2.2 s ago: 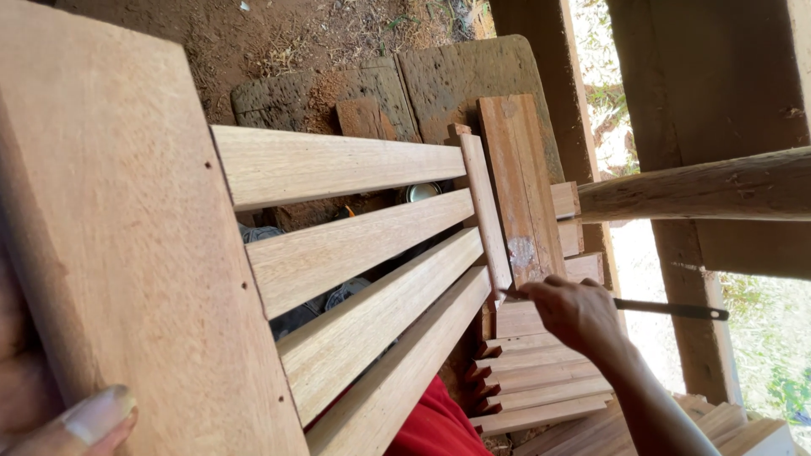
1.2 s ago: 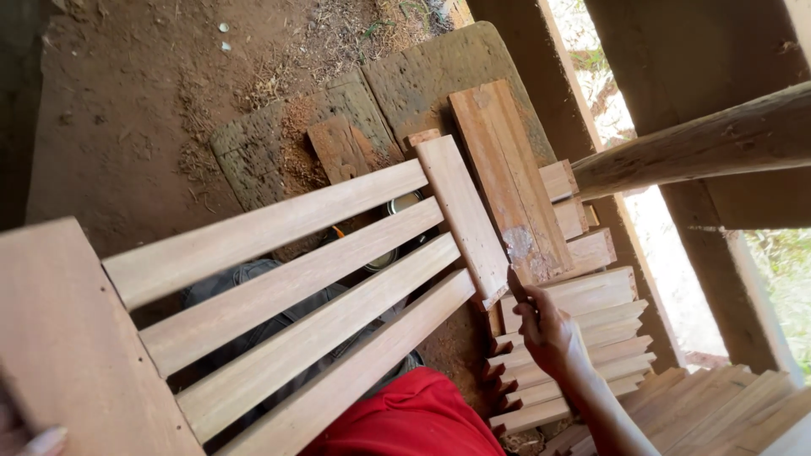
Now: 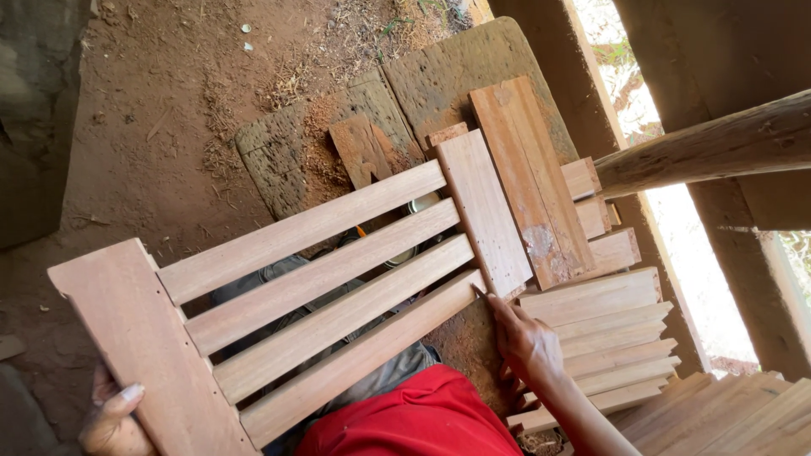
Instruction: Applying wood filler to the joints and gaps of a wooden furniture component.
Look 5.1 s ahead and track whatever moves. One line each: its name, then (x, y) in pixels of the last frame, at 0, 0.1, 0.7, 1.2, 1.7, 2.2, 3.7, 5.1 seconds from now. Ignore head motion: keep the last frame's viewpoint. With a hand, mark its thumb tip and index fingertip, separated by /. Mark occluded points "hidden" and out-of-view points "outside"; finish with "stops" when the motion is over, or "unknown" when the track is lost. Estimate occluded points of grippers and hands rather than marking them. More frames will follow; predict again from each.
slatted wooden chair back panel: (310, 304) (310, 304) (312, 305) (311, 310) (312, 304) (298, 308) (287, 306) (291, 305)
thin metal blade: (507, 317) (510, 316) (532, 315) (534, 330) (526, 326) (532, 332) (536, 302) (546, 341)
left hand: (132, 392)/(127, 338) (130, 395)/(125, 338) (121, 404)/(110, 343) (95, 428)/(80, 314) (113, 433)/(82, 311) (99, 439)/(57, 304) (76, 441)/(50, 294) (77, 440)/(57, 291)
right hand: (502, 322)/(492, 296) (508, 322)/(499, 298) (513, 306)/(507, 284) (493, 272)/(494, 253) (484, 266)/(485, 249) (484, 276)/(484, 262) (516, 268)/(496, 248) (503, 291)/(508, 265)

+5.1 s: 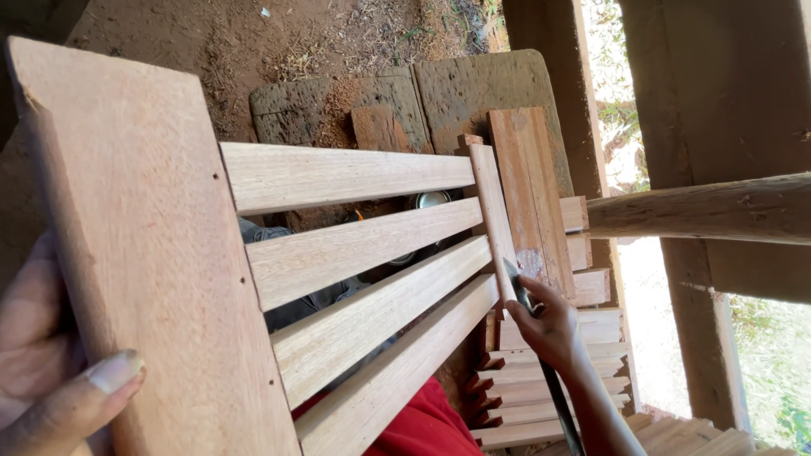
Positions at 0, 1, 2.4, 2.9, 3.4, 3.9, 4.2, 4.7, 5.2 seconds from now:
slatted wooden chair back panel: (351, 271) (348, 277) (345, 281) (339, 283) (345, 282) stops
thin metal blade: (545, 357) (532, 351) (534, 346) (543, 346) (534, 338) (529, 352) stops
left hand: (123, 372)/(107, 205) (119, 378)/(79, 228) (117, 375)/(70, 248) (123, 370)/(68, 252) (118, 379)/(69, 254) (118, 372)/(63, 240) (119, 378)/(75, 234) (110, 375)/(66, 235) (110, 374)/(66, 236)
right hand: (510, 303)/(517, 278) (499, 282)/(500, 269) (505, 282)/(500, 269) (505, 285)/(501, 272) (503, 279)/(501, 261) (499, 289)/(496, 268) stops

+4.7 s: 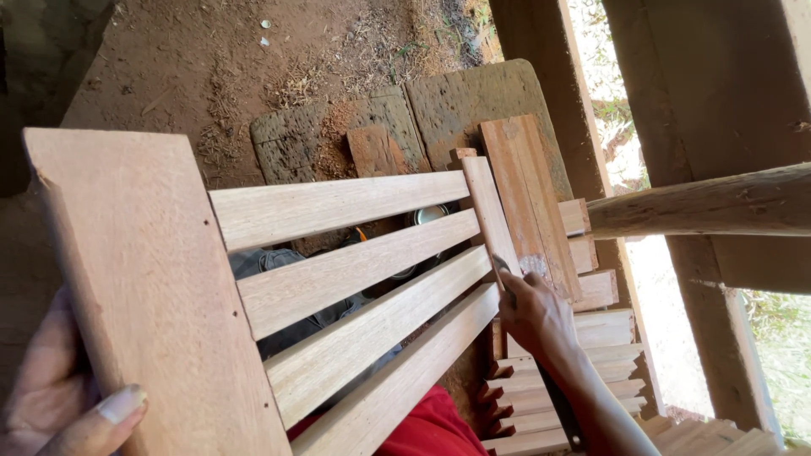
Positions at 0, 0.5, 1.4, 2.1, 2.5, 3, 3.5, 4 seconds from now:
thin metal blade: (536, 355) (535, 354) (538, 365) (531, 355) (538, 335) (548, 256) (588, 260) (581, 295)
left hand: (129, 402)/(87, 274) (129, 401)/(87, 276) (128, 399)/(83, 285) (129, 394)/(92, 284) (129, 394)/(97, 283) (139, 394)/(115, 268) (145, 389)/(119, 270) (136, 388)/(109, 272)
right hand: (501, 292)/(499, 274) (503, 294)/(502, 273) (507, 304)/(506, 284) (502, 301)/(503, 278) (503, 282)/(503, 260) (506, 265)/(493, 245) (523, 258)/(498, 236) (522, 256)/(515, 238)

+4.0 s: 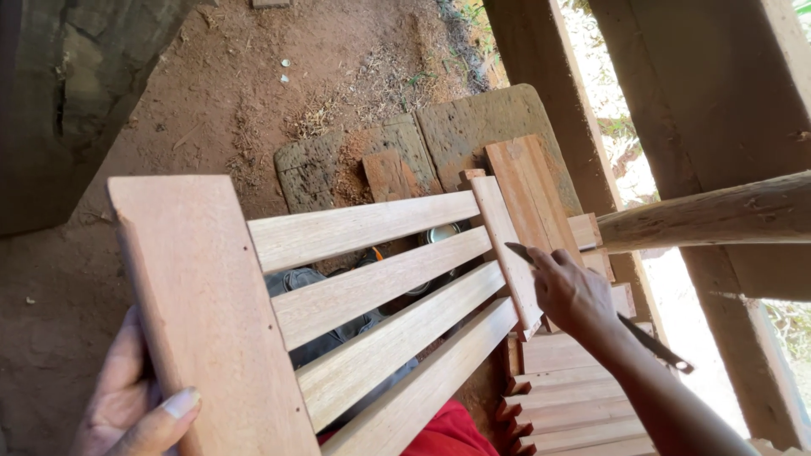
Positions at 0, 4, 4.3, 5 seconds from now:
slatted wooden chair back panel: (365, 307) (378, 327) (391, 337) (366, 335)
thin metal blade: (602, 308) (533, 264) (536, 253) (566, 272)
left hand: (186, 400)/(159, 292) (195, 382)/(157, 332) (208, 377)/(140, 316) (194, 355)/(184, 321)
right hand: (540, 270)/(533, 253) (521, 249)/(516, 236) (524, 245)/(521, 231) (545, 267)/(553, 257)

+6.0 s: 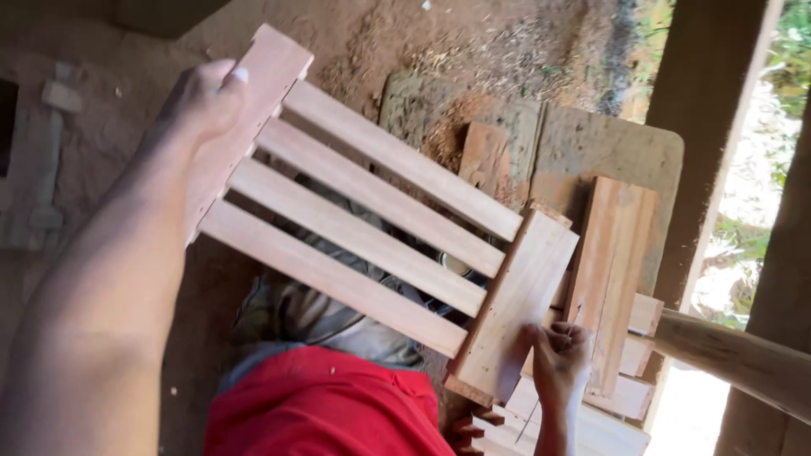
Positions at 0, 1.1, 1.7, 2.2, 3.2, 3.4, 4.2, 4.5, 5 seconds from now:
slatted wooden chair back panel: (365, 222) (379, 226) (206, 2) (587, 67) (380, 77) (374, 71) (433, 184) (472, 189) (514, 210)
thin metal blade: (551, 371) (546, 379) (511, 379) (535, 387) (535, 361) (535, 378) (539, 331) (541, 330) (573, 321)
left hand: (238, 71)/(236, 80) (289, 247)/(294, 237) outside outside outside outside (406, 144)/(390, 161) (468, 172)/(434, 180) (500, 212)/(522, 176)
right hand: (535, 325)/(553, 324) (539, 334)/(549, 329) (535, 339)/(543, 339) (558, 357)/(566, 318) (520, 341)/(518, 311) (512, 347)/(511, 317) (479, 316)/(482, 298) (477, 316)/(479, 299) (488, 309)/(486, 297)

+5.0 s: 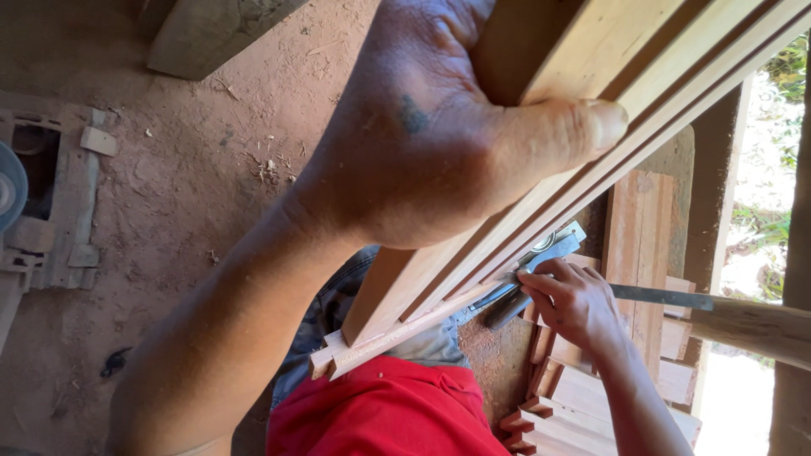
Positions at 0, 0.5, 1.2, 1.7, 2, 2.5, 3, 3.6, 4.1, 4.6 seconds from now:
slatted wooden chair back panel: (602, 117) (601, 118) (629, 117) (640, 118) (637, 115) (653, 109) (651, 117) (686, 125) (682, 122) (666, 124)
thin metal blade: (608, 290) (587, 306) (621, 301) (601, 305) (621, 304) (586, 346) (561, 349) (594, 349) (615, 328) (599, 330)
left hand: (593, 118)/(605, 94) (593, 122)/(610, 77) (612, 135)/(624, 106) (621, 139)/(643, 102) (621, 134)/(637, 101) (631, 132)/(638, 110) (634, 128)/(646, 103) (653, 142)/(647, 136) (635, 144)/(625, 134) (625, 147)/(609, 151)
right hand: (526, 289)/(523, 279) (518, 298)/(517, 286) (545, 286)/(544, 277) (518, 298)/(515, 284) (535, 291)/(535, 281) (532, 297)/(538, 289) (518, 304)/(527, 301) (536, 301)/(539, 295) (546, 294)/(547, 288) (536, 297)/(536, 290)

